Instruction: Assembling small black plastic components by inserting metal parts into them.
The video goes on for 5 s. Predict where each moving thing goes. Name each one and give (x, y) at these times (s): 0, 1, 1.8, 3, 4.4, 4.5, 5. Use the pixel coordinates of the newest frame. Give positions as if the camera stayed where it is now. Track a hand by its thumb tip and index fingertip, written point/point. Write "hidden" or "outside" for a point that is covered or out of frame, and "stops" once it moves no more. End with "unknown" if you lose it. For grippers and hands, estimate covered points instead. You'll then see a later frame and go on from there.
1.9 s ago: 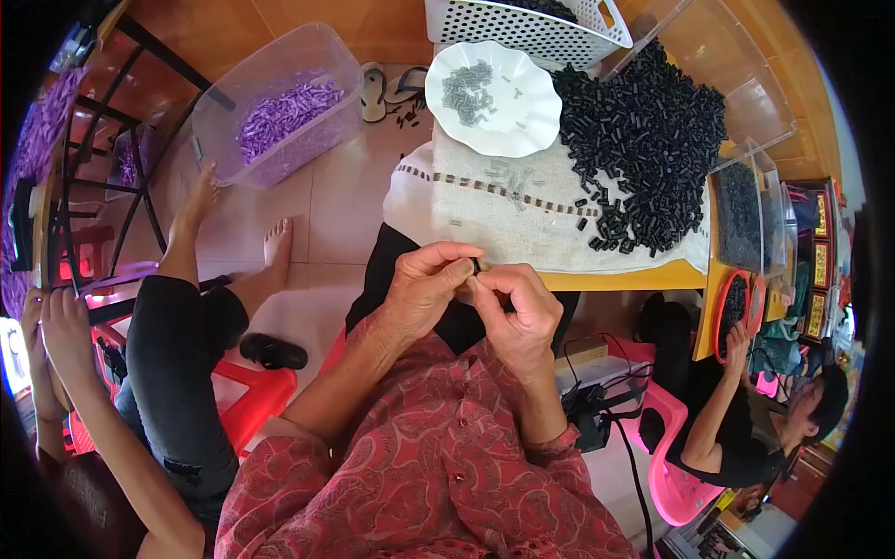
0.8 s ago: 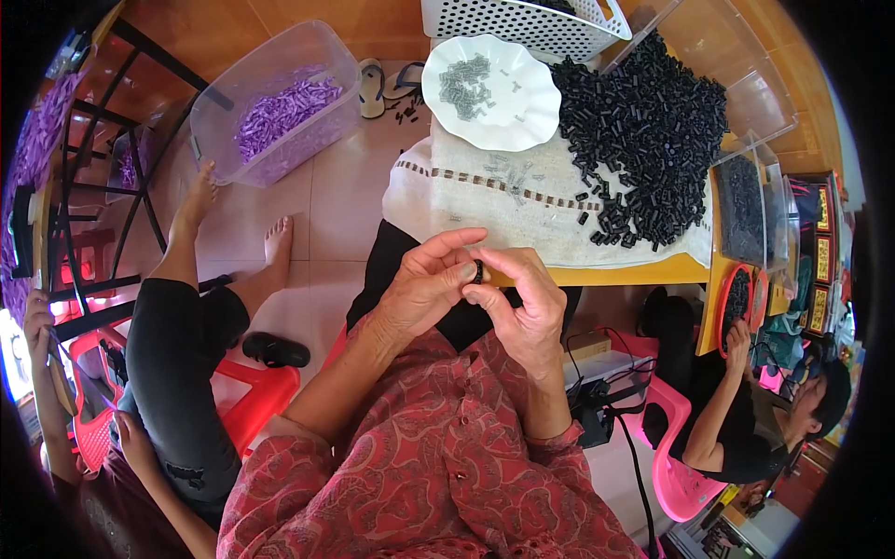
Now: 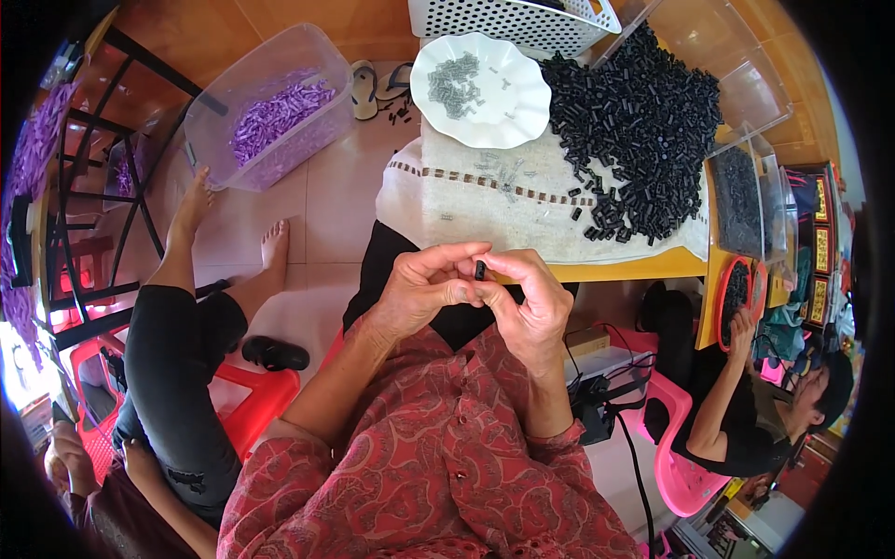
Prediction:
small black plastic clip: (480, 270) (476, 267) (478, 249) hidden hidden hidden hidden
small black plastic clip half: hidden hidden hidden hidden (500, 237) (493, 241) (463, 233)
left hand: (470, 290)/(482, 244) (469, 274)/(477, 239) (463, 250)/(481, 228) (516, 90)/(514, 83) (477, 231)/(487, 216) (476, 235)/(486, 218) (458, 244)/(464, 222)
right hand: (479, 279)/(495, 256) (483, 289)/(489, 256) (505, 272)/(510, 242) (501, 271)/(504, 264) (501, 252)/(508, 226) (496, 254)/(501, 229) (508, 208)/(510, 200)

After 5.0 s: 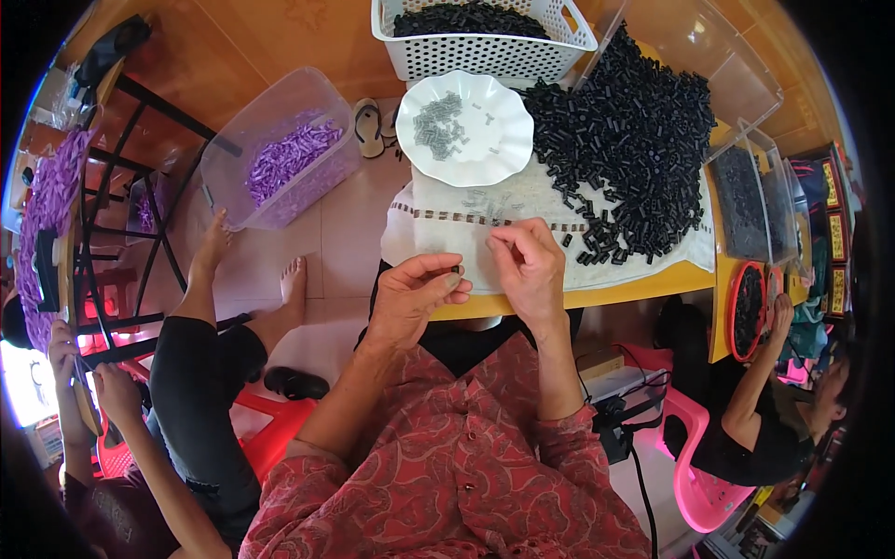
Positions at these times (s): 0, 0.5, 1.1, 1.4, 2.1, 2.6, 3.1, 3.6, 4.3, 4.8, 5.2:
small black plastic clip half: (456, 268) (454, 269) (454, 274) (454, 272) (465, 280) (467, 283) (464, 284) (465, 291) stops
tiny metal spring: hidden hidden (481, 274) (469, 281) (470, 288) hidden hidden hidden hidden hidden hidden
left hand: (451, 279)/(457, 259) (446, 280)/(454, 252) (441, 279)/(455, 257) (437, 276)/(450, 257) (451, 284)/(461, 265) (450, 282)/(465, 273) (451, 283)/(461, 274) (453, 290)/(462, 277) (457, 292)/(469, 277) unknown
right hand: (498, 241)/(499, 233) (495, 223)/(500, 222) (495, 273)/(496, 267) (484, 288)/(484, 278) (479, 293)/(484, 284) (482, 288)/(482, 284) (478, 292)/(478, 288) (501, 297)/(503, 295) (594, 245)/(600, 241) (582, 218)/(584, 208) (547, 253)/(541, 241)

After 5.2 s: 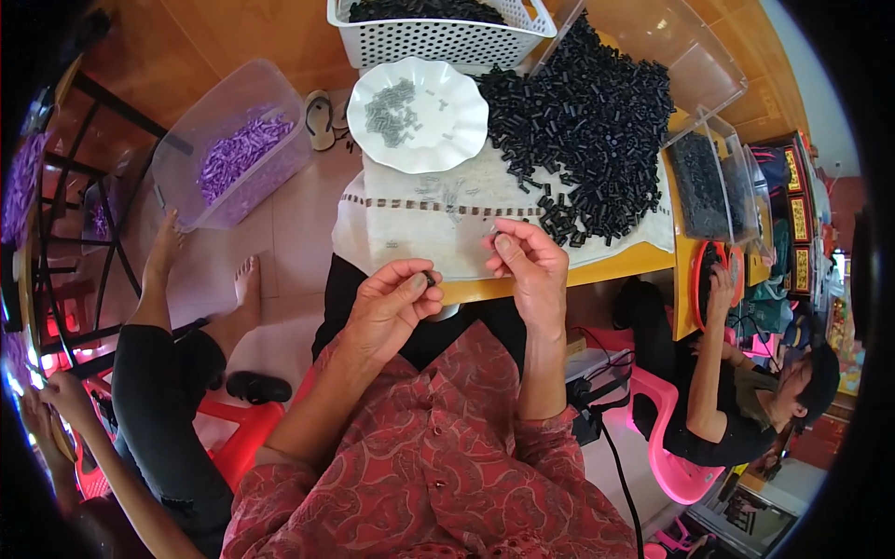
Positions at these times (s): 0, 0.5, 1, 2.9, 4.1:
small black plastic clip half: hidden (463, 271) (451, 280) (430, 279) (440, 282)
left hand: (416, 279)/(427, 263) (414, 277)/(428, 261) (412, 277)/(427, 262) (412, 279)/(420, 261) (429, 294)/(434, 255)
right hand: (503, 238)/(496, 227) (471, 272)/(462, 254) (461, 287)/(459, 271) (439, 287)/(441, 280) (437, 296)/(442, 270)

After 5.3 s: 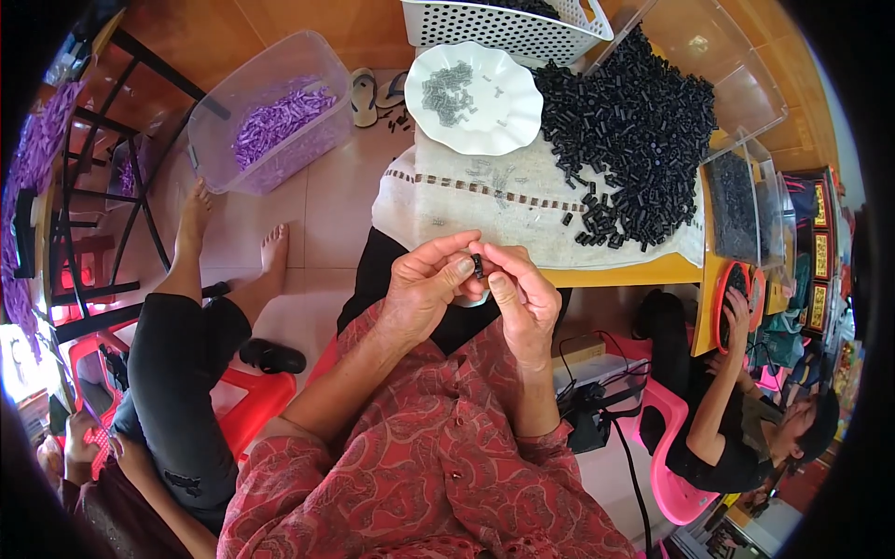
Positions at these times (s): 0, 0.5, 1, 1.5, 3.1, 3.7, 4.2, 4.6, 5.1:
small black plastic clip half: hidden hidden hidden hidden hidden (550, 220) (525, 227) hidden hidden
left hand: (463, 262)/(474, 233) (466, 267)/(477, 239) (463, 246)/(474, 232) (471, 1)/outside (564, 227)/(568, 214) (518, 238)/(522, 225) (465, 239)/(475, 220) (461, 240)/(470, 219) (459, 240)/(468, 216)
right hand: (492, 276)/(489, 248) (488, 281)/(491, 251) (507, 264)/(505, 248) (502, 270)/(500, 260) (600, 217)/(606, 205) (551, 228)/(558, 221) (525, 233)/(530, 223) (517, 216)/(519, 210) (507, 213)/(509, 209)

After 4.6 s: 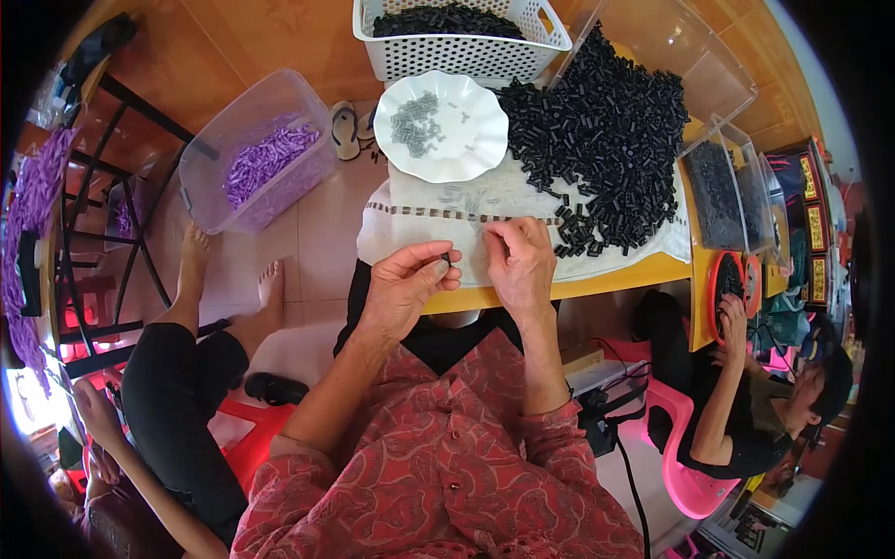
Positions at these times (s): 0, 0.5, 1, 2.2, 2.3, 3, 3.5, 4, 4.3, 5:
small black plastic clip half: hidden hidden hidden (499, 246) (499, 246) (499, 246) (499, 246) (499, 246) (499, 246) (483, 258)
left hand: (439, 265)/(446, 244) (438, 266)/(444, 242) (445, 270)/(449, 251) (428, 255)/(437, 240) (429, 256)/(438, 240) (423, 250)/(437, 239) (427, 253)/(439, 242) stops
right hand: (493, 237)/(494, 231) (483, 234)/(485, 230) (492, 238)/(496, 235) (454, 273)/(456, 268) (455, 273)/(457, 269) (455, 271)/(455, 264) (455, 269)/(456, 263) (448, 269)/(455, 269) (504, 265)/(509, 259) (509, 251)/(509, 241)

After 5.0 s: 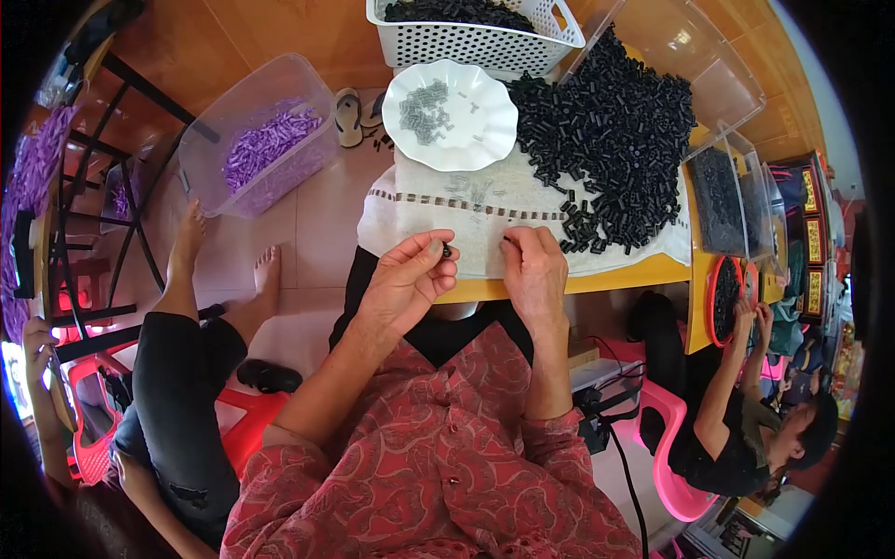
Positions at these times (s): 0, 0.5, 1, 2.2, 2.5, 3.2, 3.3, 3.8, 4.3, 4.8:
small black plastic clip half: (446, 250) (450, 253) (449, 253) (452, 253) (452, 254) (451, 255) (451, 255) (448, 255) (454, 262) (455, 267)
small black plastic clip half: (488, 249) (474, 258) (471, 258) (459, 261) (456, 260) (454, 258) (453, 258) (450, 257) (456, 265) (457, 268)
right hand: (513, 244)/(513, 234) (481, 262)/(482, 249) (477, 263)/(477, 251) (469, 270)/(469, 263) (468, 267)/(467, 261) (464, 266)/(465, 260) (464, 266)/(464, 261) (459, 265)/(460, 263) (458, 275)/(470, 254) (453, 281)/(457, 243)

